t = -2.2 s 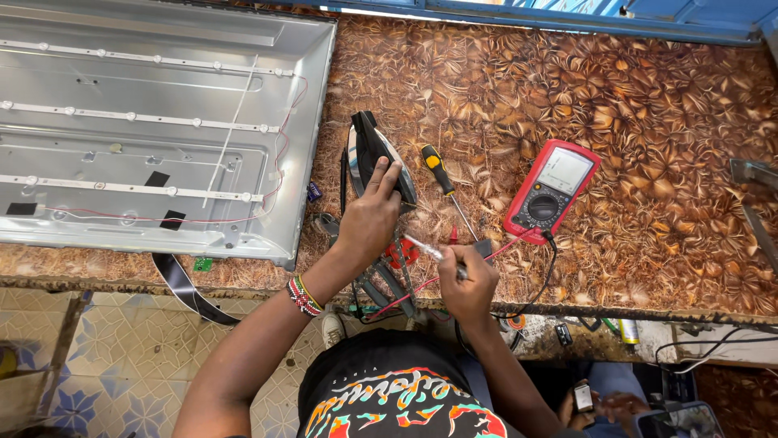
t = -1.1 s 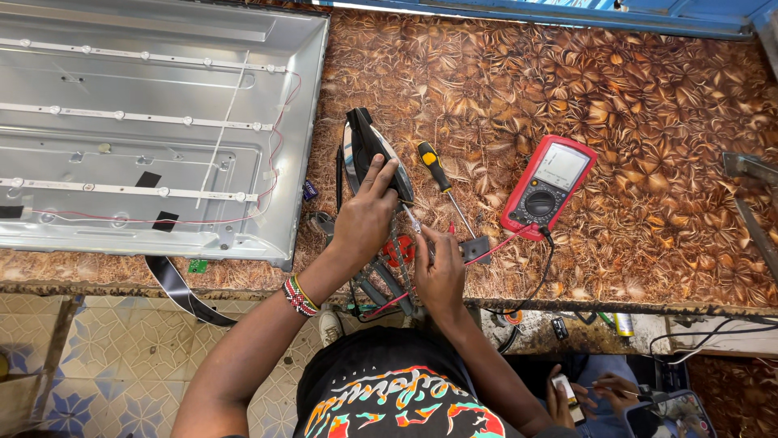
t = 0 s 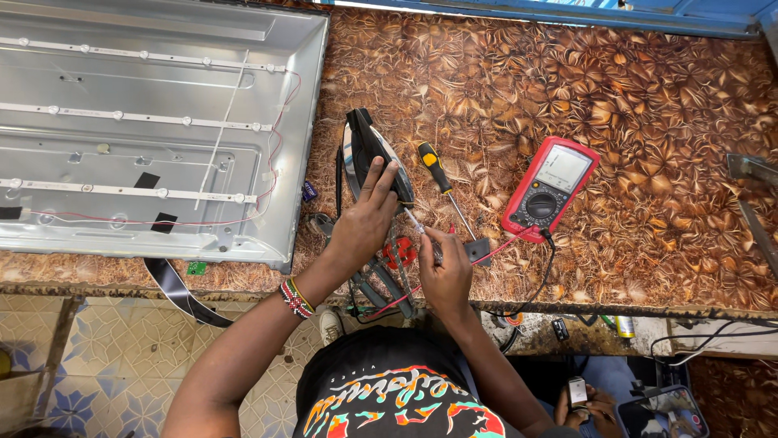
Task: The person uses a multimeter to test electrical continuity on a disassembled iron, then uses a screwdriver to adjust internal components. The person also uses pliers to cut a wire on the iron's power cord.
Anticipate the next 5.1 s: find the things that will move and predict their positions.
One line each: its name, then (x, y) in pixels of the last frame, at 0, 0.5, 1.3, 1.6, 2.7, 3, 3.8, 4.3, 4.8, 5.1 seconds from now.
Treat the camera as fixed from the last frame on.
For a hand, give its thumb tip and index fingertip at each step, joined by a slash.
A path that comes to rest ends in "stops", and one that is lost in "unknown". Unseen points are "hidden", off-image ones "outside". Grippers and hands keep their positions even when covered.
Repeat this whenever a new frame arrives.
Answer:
clear-handled tester screwdriver: (422, 230) (429, 235) (420, 232) (405, 232) (405, 224) (410, 217) (388, 256) (390, 257) (390, 255) (397, 251)
left hand: (395, 205)/(390, 200) (383, 211)/(391, 200) (392, 216)/(391, 209) (390, 219)/(392, 213) (378, 215)/(389, 211) (392, 206)/(389, 201) (401, 201)/(395, 194) (398, 196)/(394, 196) (397, 195)/(394, 194) (406, 201)/(391, 198)
right hand: (425, 240)/(425, 231) (434, 243)/(433, 235) (413, 227)/(416, 212) (407, 233)/(402, 221) (400, 212)/(401, 206) (397, 218)/(401, 207) (380, 250)/(390, 244) (382, 247)/(391, 245) (385, 244)/(393, 241) (380, 253)/(394, 236)

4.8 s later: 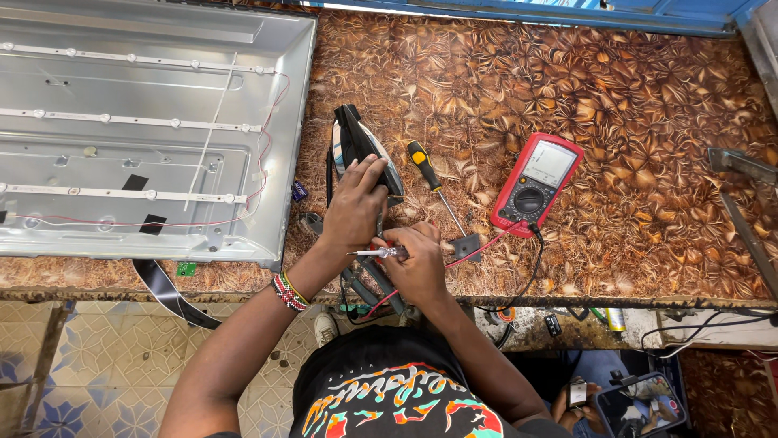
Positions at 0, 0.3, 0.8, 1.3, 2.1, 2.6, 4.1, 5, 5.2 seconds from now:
clear-handled tester screwdriver: (381, 252) (387, 248) (423, 232) (422, 226) (413, 228) (416, 224) (413, 202) (389, 216) (388, 223)
right hand: (375, 241)/(382, 239) (370, 250)/(383, 233) (428, 240)/(431, 237) (431, 238)/(427, 230) (420, 236)/(419, 229) (421, 231)/(420, 226) (397, 204)/(399, 198) (392, 206)/(395, 201) (390, 203)/(394, 200)

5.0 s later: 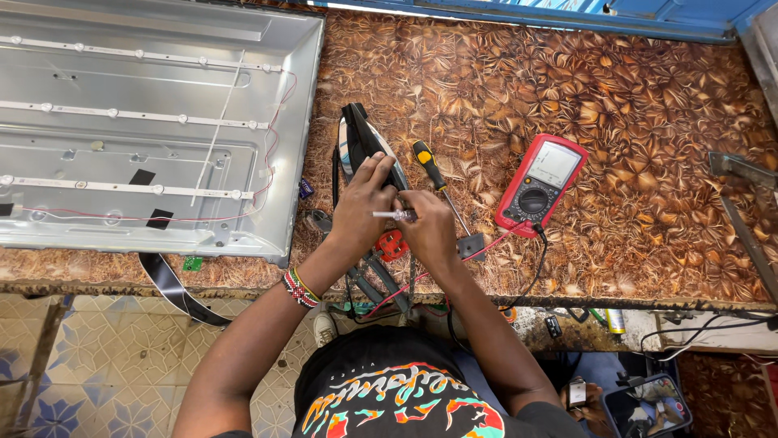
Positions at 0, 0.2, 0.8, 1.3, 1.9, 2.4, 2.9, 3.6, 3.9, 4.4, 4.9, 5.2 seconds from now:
clear-handled tester screwdriver: (395, 214) (394, 220) (432, 220) (429, 224) (428, 224) (420, 225) (416, 220) (417, 224) (417, 223) (417, 226) (417, 231) (413, 224)
left hand: (403, 201)/(393, 194) (400, 200)/(391, 193) (389, 197)/(392, 192) stops
right hand: (398, 204)/(400, 199) (396, 200)/(400, 198) (437, 239)/(442, 210) (414, 249)/(413, 232) (427, 240)/(433, 217) (426, 240)/(425, 224) (418, 230)/(418, 213) (418, 236)/(417, 220) (421, 231)/(419, 217) (421, 241)/(419, 223) (414, 242)/(424, 231) (415, 234)/(422, 251)

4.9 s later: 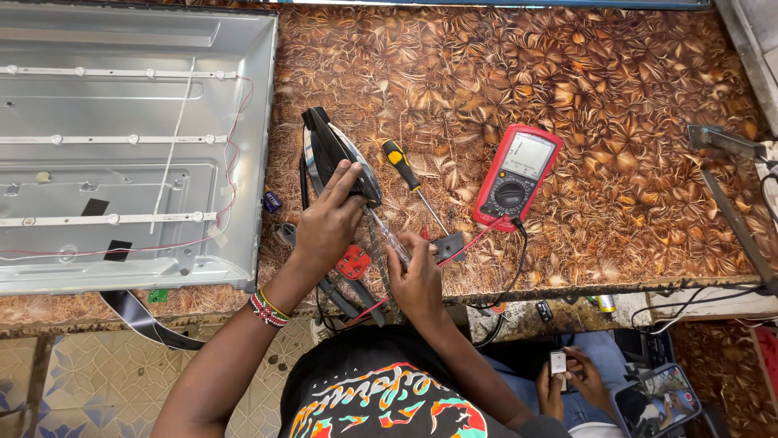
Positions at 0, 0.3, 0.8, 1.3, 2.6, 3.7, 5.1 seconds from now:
clear-handled tester screwdriver: (390, 237) (385, 231) (392, 230) (386, 226) (387, 226) (380, 222) (378, 220)
left hand: (360, 203)/(362, 204) (361, 202)/(363, 202) (359, 205)/(362, 203) (354, 205)/(359, 200) (355, 205)/(358, 196) (358, 206)/(361, 196) (350, 212)/(350, 167)
right hand: (388, 250)/(398, 236) (387, 242)/(397, 256) (392, 238)/(404, 244) (392, 236)/(400, 256) (382, 230)/(392, 227) (384, 209)/(379, 231) (384, 225)/(383, 217)

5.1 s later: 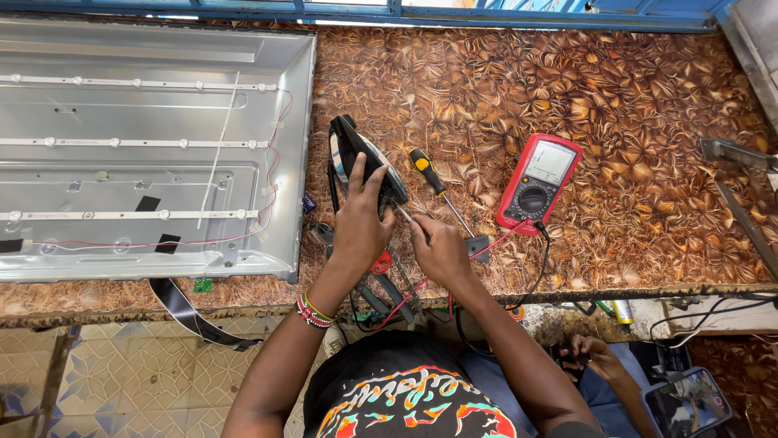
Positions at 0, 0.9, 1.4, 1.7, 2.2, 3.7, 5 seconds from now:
clear-handled tester screwdriver: (408, 220) (412, 223) (415, 218) (417, 219) (455, 183) (455, 190) (455, 190)
green-handled cutting pliers: (368, 280) (368, 280) (368, 280) (368, 280) (368, 280) (355, 248) (412, 256)
left hand: (385, 212)/(386, 169) (390, 217)/(381, 158) (386, 216)/(378, 159) (388, 215)/(379, 158) (390, 217)/(376, 161) (366, 266)/(349, 248) (381, 251)/(383, 224)
right hand: (414, 225)/(412, 219) (407, 229)/(413, 211) (408, 219)/(406, 217) (416, 221)/(414, 221) (454, 191)/(457, 175) (382, 297)/(383, 247) (419, 276)/(432, 272)

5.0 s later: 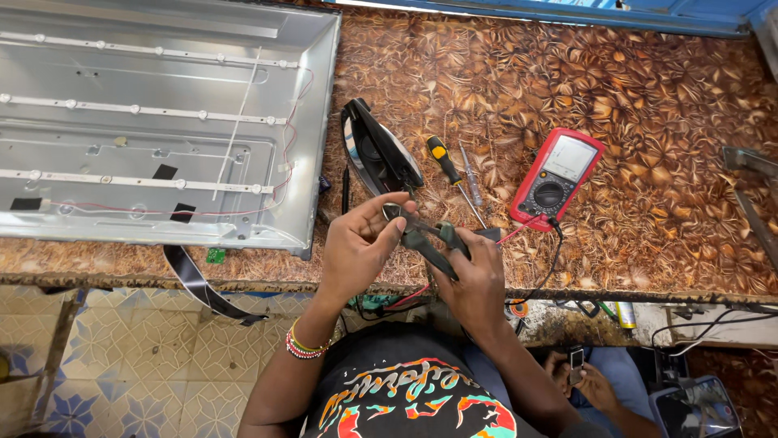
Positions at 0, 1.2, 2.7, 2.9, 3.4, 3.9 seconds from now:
left hand: (398, 227)/(402, 201) (406, 219)/(417, 200) stops
right hand: (431, 258)/(444, 254) (431, 247)/(427, 265) (433, 254)/(429, 269) (433, 252)/(429, 266) (430, 246)/(439, 267) (429, 251)/(432, 268)

